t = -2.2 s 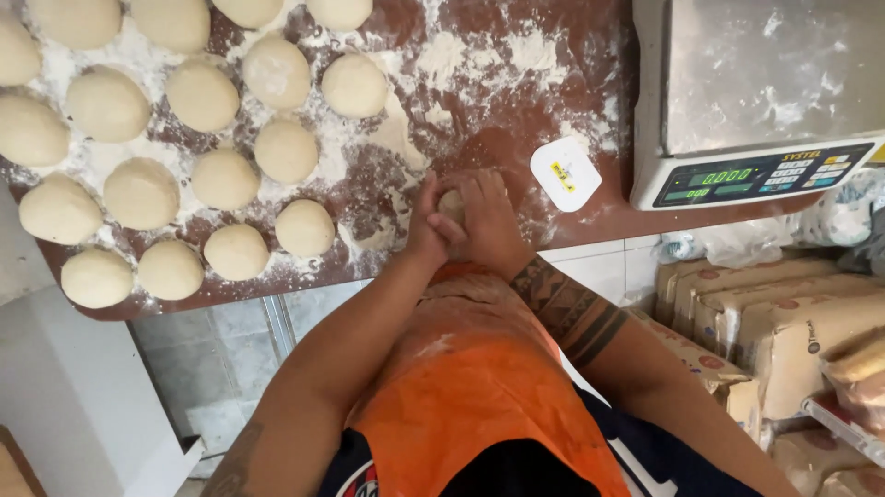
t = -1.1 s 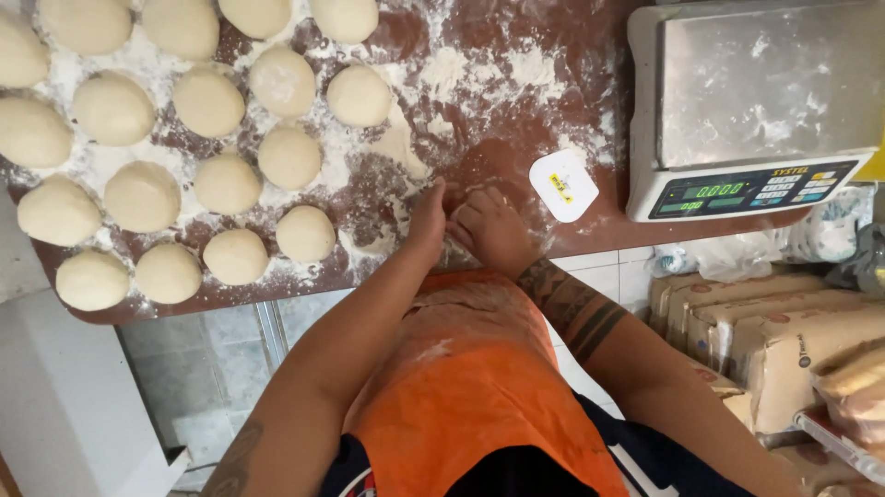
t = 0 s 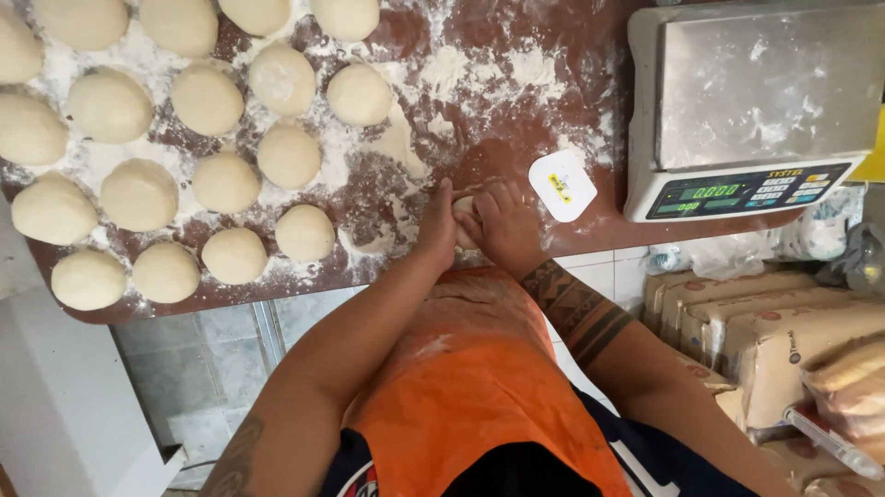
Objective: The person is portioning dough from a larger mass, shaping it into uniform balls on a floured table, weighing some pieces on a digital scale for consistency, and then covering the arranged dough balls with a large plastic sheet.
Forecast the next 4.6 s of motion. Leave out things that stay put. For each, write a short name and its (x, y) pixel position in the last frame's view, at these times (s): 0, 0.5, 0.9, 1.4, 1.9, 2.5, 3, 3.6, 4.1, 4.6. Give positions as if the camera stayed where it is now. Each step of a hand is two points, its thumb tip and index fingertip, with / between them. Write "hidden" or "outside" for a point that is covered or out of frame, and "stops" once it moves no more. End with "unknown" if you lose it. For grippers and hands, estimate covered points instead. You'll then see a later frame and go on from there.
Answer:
dough ball: (467, 218) (466, 216) (451, 214) (453, 190) (430, 205) (378, 163) (371, 165) stops
white plastic dough scraper with yellow label: (561, 185) (561, 185) (561, 185) (561, 185) (561, 185) (561, 185) (561, 185) (561, 179) (766, 81) (738, 87)
left hand: (452, 178)/(472, 189) (447, 176)/(454, 173) (435, 189)/(441, 189) (476, 178)/(450, 146) (442, 197)/(411, 180) (381, 199)/(360, 144) (381, 202)/(338, 150) (388, 291)/(357, 268) (413, 343)/(410, 319) (428, 322)/(430, 310)
right hand: (457, 210)/(480, 205) (465, 212)/(477, 213) (473, 204)/(472, 197) (493, 235)/(496, 229) (508, 243)/(513, 237) (507, 244)/(513, 239) (545, 235)/(556, 218) (571, 191)/(585, 178) (811, 74)/(782, 94) (825, 119)/(816, 150)

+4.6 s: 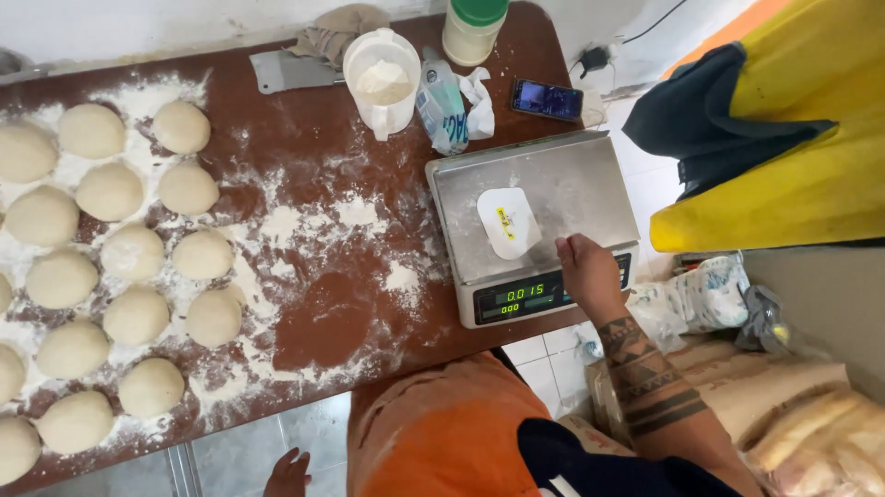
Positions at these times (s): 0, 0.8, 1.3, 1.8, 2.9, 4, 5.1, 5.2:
left hand: (303, 462)/(310, 447) (447, 456)/(437, 458) (515, 439)/(499, 445) (534, 472)/(519, 473) (550, 439)/(534, 445) (551, 451)/(535, 459) (553, 439)/(535, 444) (552, 443)/(536, 448)
right hand: (560, 236)/(571, 259) (636, 119)/(645, 129) (593, 117)/(592, 83) (591, 118)/(587, 94) (587, 87)/(571, 77) (552, 107)/(546, 79) (562, 105)/(554, 71) (568, 106)/(562, 74)

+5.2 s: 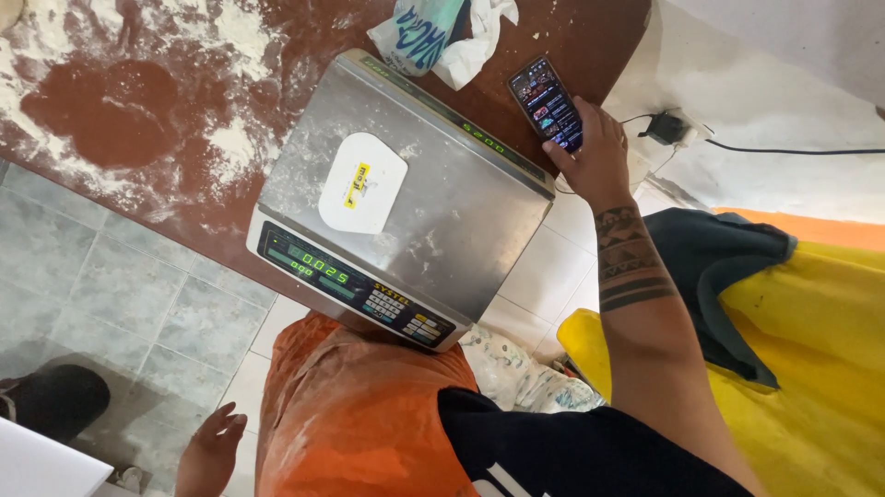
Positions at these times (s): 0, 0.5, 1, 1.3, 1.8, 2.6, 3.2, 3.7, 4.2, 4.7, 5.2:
left hand: (241, 416)/(234, 406) (247, 413)/(239, 402) (249, 417)/(243, 407) (250, 414)/(243, 403) (247, 414)/(242, 402) (216, 405)/(217, 391) outside/(64, 492) (9, 477)/(34, 473) outside outside outside
right hand: (547, 142)/(576, 102) (548, 156)/(577, 114) (559, 158)/(569, 135) (558, 160)/(566, 140) (555, 160)/(562, 144) (523, 251)/(536, 223) (88, 338)/(136, 306) (111, 229)/(148, 223) outside outside outside

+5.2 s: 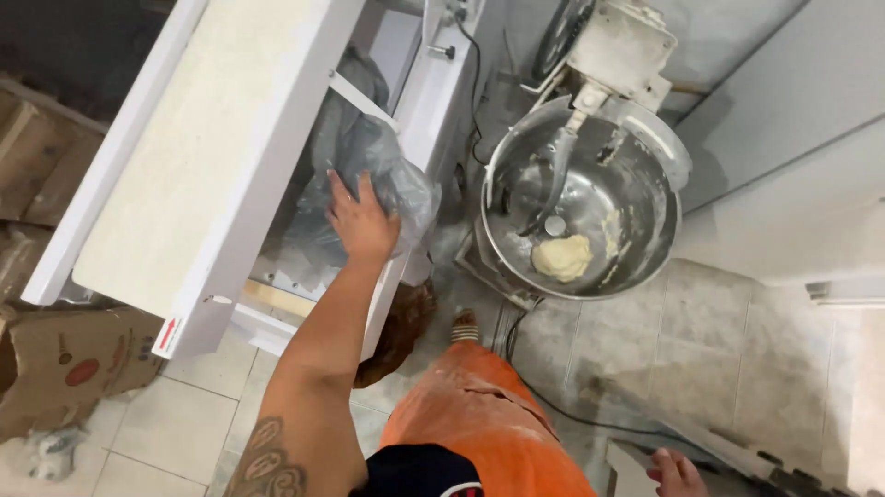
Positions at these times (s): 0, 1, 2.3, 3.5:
large grey translucent plastic sheet: (362, 186) (357, 417) outside outside
left hand: (396, 215)/(364, 174) outside outside unknown
right hand: (664, 444)/(654, 456) (373, 321)/(343, 320) outside outside

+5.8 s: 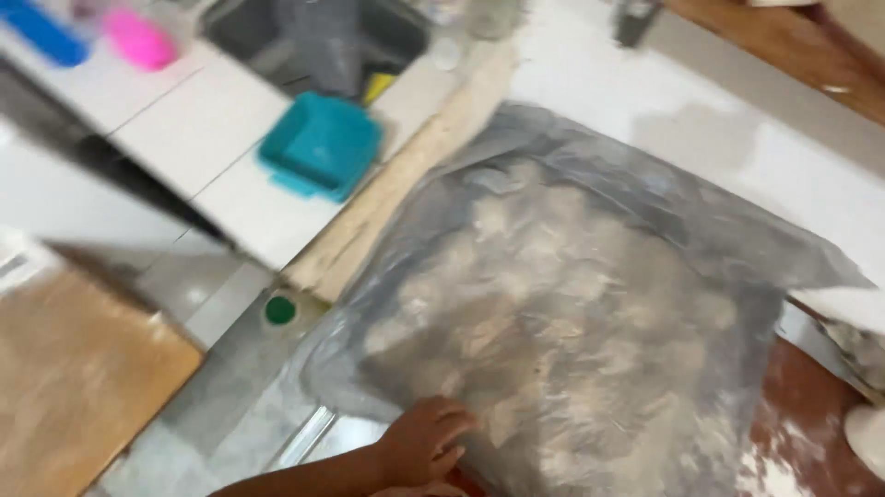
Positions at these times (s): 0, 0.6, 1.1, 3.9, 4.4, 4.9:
large grey translucent plastic sheet: (560, 311) (528, 254) stops
left hand: (458, 430)/(476, 410) outside outside outside unknown

